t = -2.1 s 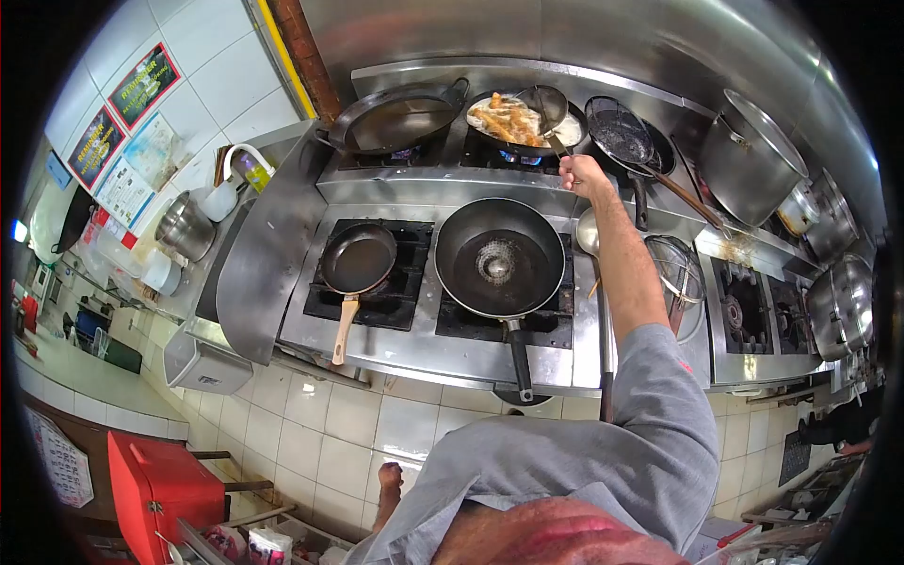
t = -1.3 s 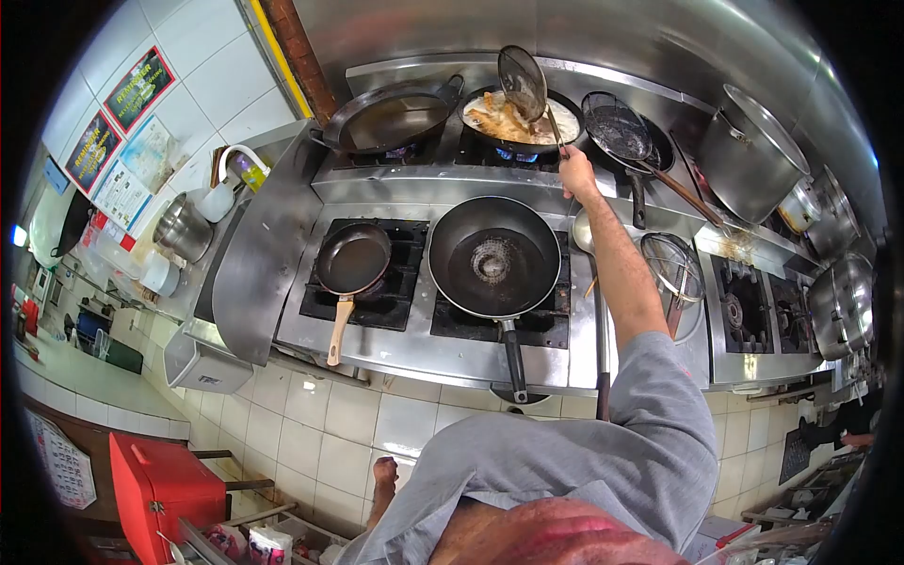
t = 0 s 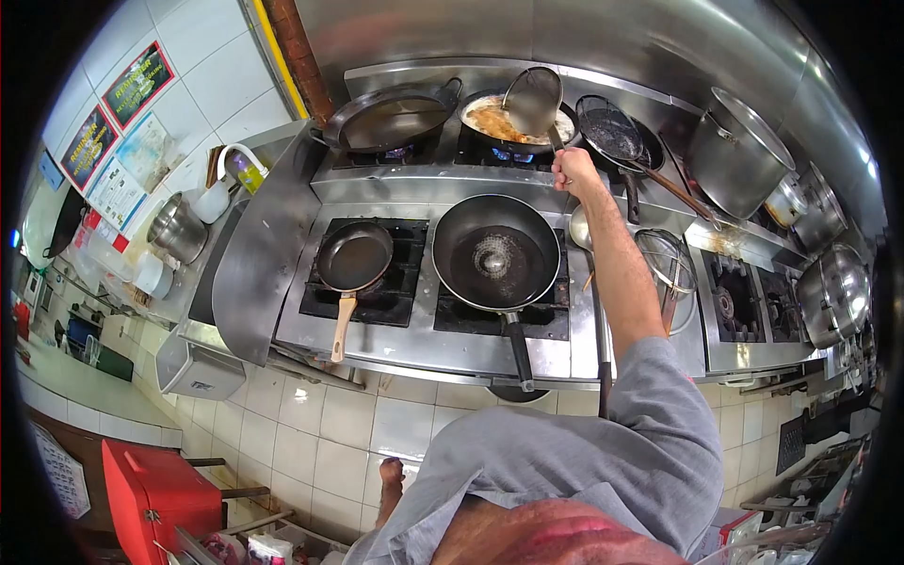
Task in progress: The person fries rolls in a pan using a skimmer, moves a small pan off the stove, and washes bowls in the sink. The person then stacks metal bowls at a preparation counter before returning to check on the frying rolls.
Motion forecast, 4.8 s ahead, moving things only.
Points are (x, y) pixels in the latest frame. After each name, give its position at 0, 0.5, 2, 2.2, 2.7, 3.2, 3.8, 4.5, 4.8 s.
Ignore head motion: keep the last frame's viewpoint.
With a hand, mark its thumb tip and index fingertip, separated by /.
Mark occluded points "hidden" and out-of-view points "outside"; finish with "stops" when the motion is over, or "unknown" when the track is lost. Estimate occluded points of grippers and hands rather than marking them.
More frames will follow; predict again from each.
wire mesh skimmer with metal handle: (535, 103) (530, 103) (511, 106) (517, 103) (533, 95) (528, 87) (532, 87) (521, 83) (513, 87)
left hand: (399, 465)/(400, 460) (397, 479)/(397, 480) (383, 475)/(387, 475) (384, 472)/(389, 472) (389, 473)/(391, 471) (388, 468)/(390, 463) (385, 463)/(389, 464) (393, 471)/(395, 469) (390, 464)/(391, 461)
right hand: (562, 157)/(556, 156) (562, 168)/(555, 164) (538, 171)/(539, 170) (551, 168)/(553, 166) (561, 180)/(561, 169) (554, 179)/(554, 168) (560, 168)/(561, 157) (538, 152)/(541, 144) (549, 162)/(548, 152)

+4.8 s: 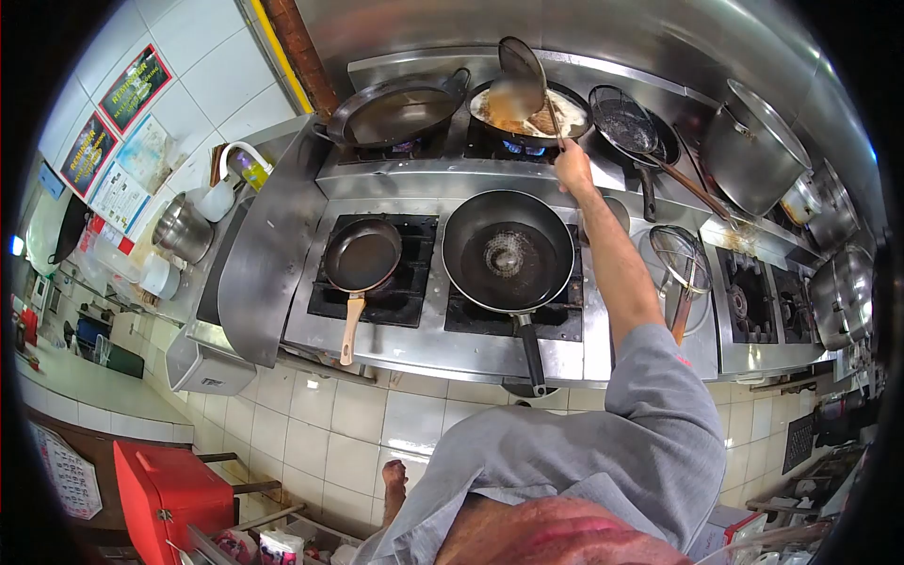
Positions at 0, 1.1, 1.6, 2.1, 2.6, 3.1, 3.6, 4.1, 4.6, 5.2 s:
wire mesh skimmer with metal handle: (524, 79) (522, 90) (515, 95) (531, 89) (524, 85) (534, 83) (574, 99) (569, 94) (563, 110) (543, 97)
right hand: (563, 158)/(562, 147) (523, 153)/(523, 155) (533, 170)/(536, 167) (551, 189)/(554, 173) (565, 176)/(567, 161) (592, 173)/(591, 155) (610, 163)/(602, 158) (600, 162)/(595, 155) (587, 159)/(585, 153) (563, 163)/(560, 158)

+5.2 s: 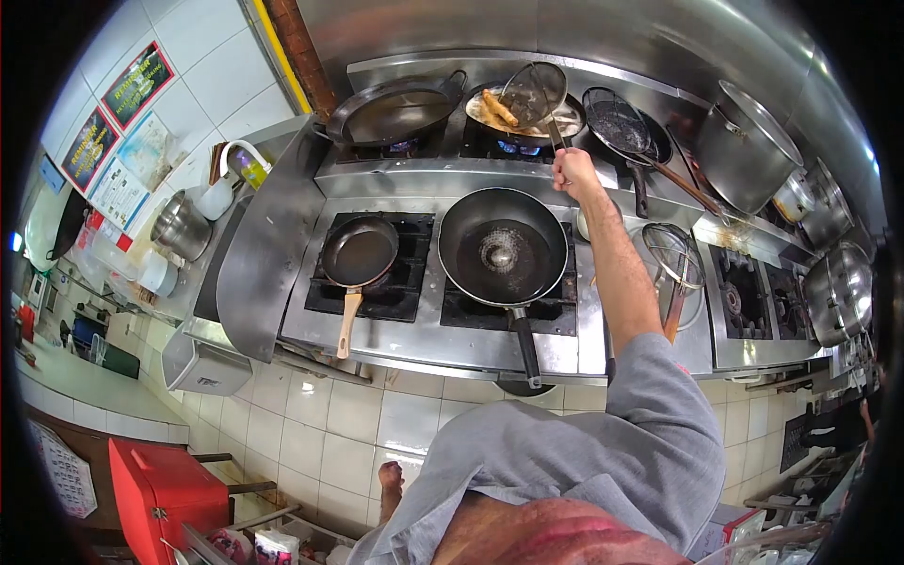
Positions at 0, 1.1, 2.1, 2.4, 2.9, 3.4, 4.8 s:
wire mesh skimmer with metal handle: (537, 96) (535, 79) (547, 110) (544, 112) (554, 108) (568, 105) (521, 83)
right hand: (556, 159)/(553, 154) (568, 166)/(569, 150) (587, 145)/(595, 149) (580, 148)/(587, 151) (581, 152)/(581, 155) (590, 154)/(593, 157) (504, 120)/(502, 121)

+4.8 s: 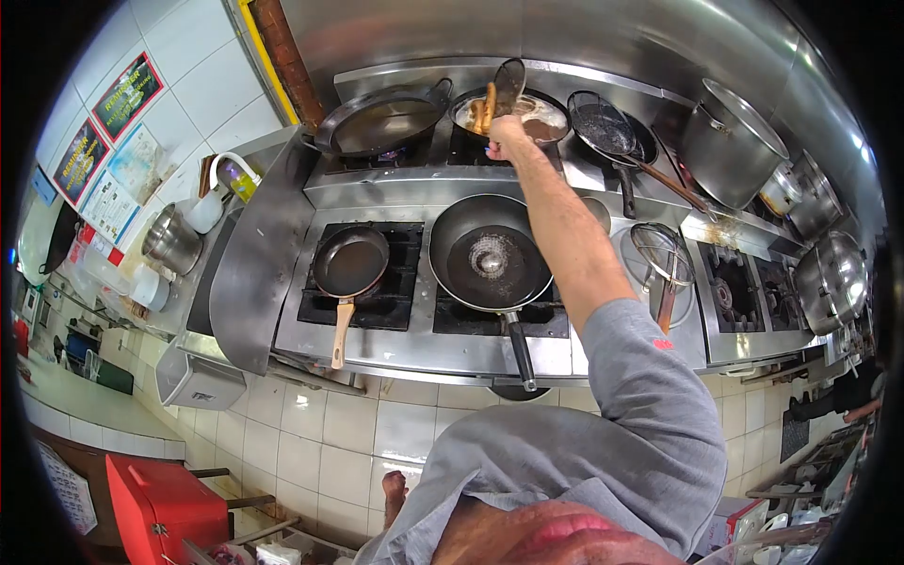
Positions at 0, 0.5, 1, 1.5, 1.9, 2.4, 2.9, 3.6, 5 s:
wire mesh skimmer with metal handle: (507, 89) (481, 90) (521, 98) (520, 93) (515, 92) (501, 91) (503, 88) (505, 98) (572, 78)
left hand: (403, 476)/(404, 479) (403, 484)/(398, 479) (387, 469)/(388, 473) (386, 473)/(387, 475) (381, 484)/(382, 486) (382, 485)/(382, 488) (383, 492)/(385, 498) (382, 481)/(381, 483) (414, 482)/(408, 479)
right hand: (490, 126)/(489, 128) (468, 162)/(484, 151) (482, 150)/(495, 149) (488, 122)/(476, 130) (479, 143)/(496, 138) (477, 146)/(488, 144) (476, 138)/(489, 134) (507, 160)/(517, 155) (578, 172)/(579, 162)

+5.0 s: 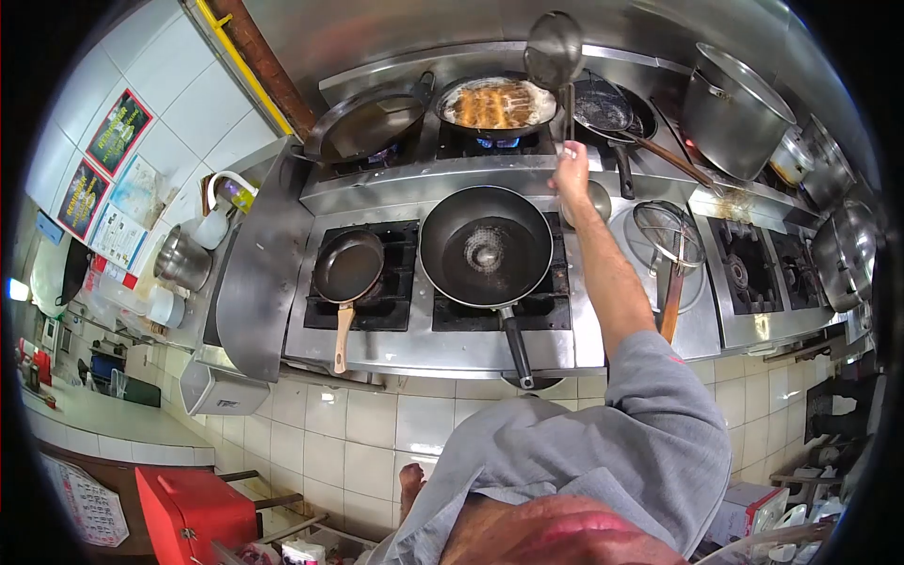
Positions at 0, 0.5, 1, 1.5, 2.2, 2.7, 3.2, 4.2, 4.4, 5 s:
wire mesh skimmer with metal handle: (554, 55) (603, 109) stops
left hand: (426, 477)/(421, 474) (441, 464)/(437, 464) (436, 428)/(432, 430) (443, 419)/(442, 420) (528, 445)/(529, 444) (580, 462)/(579, 458) (646, 487)/(644, 486) (618, 549)/(615, 549) (616, 530)/(613, 526) (636, 511)/(632, 507)
right hand: (563, 155)/(565, 144) (615, 162)/(616, 166) (739, 324)/(733, 314) (560, 548)/(556, 549) (614, 559)/(618, 556) outside outside outside outside outside

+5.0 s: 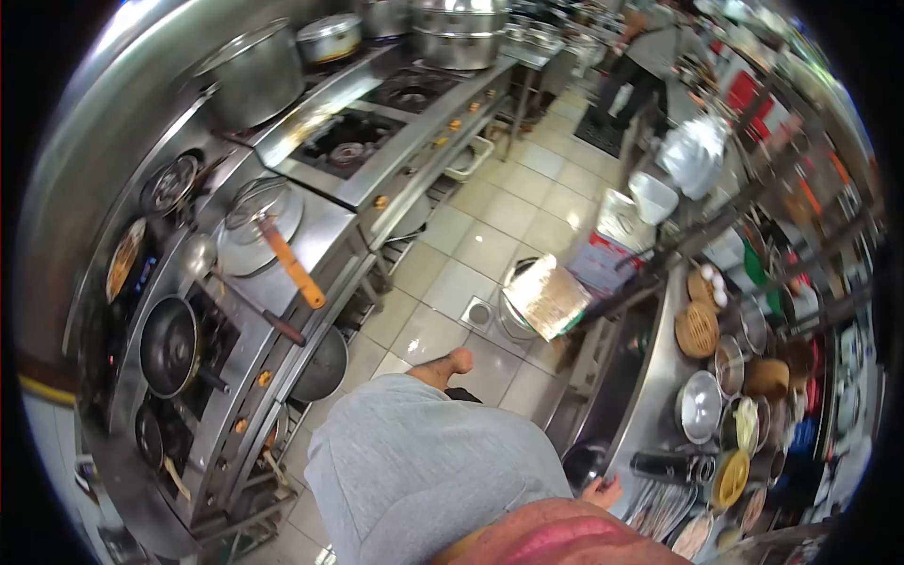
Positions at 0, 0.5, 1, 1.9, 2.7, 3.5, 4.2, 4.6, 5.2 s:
left hand: (469, 364)/(464, 366) (414, 363)/(410, 365) (389, 413)/(387, 416) (325, 457)/(328, 458) (316, 481)/(321, 482) (321, 488)/(325, 489) (324, 493)/(323, 493) (326, 496)/(326, 495) (333, 518)/(330, 520)
right hand: (600, 479)/(615, 474) (606, 457)/(621, 452) (530, 445)/(531, 436) (472, 431)/(475, 429) (429, 416)/(431, 413) (425, 413)/(426, 409) (420, 418)/(422, 413) (276, 393)/(281, 380) (197, 405)/(204, 402)

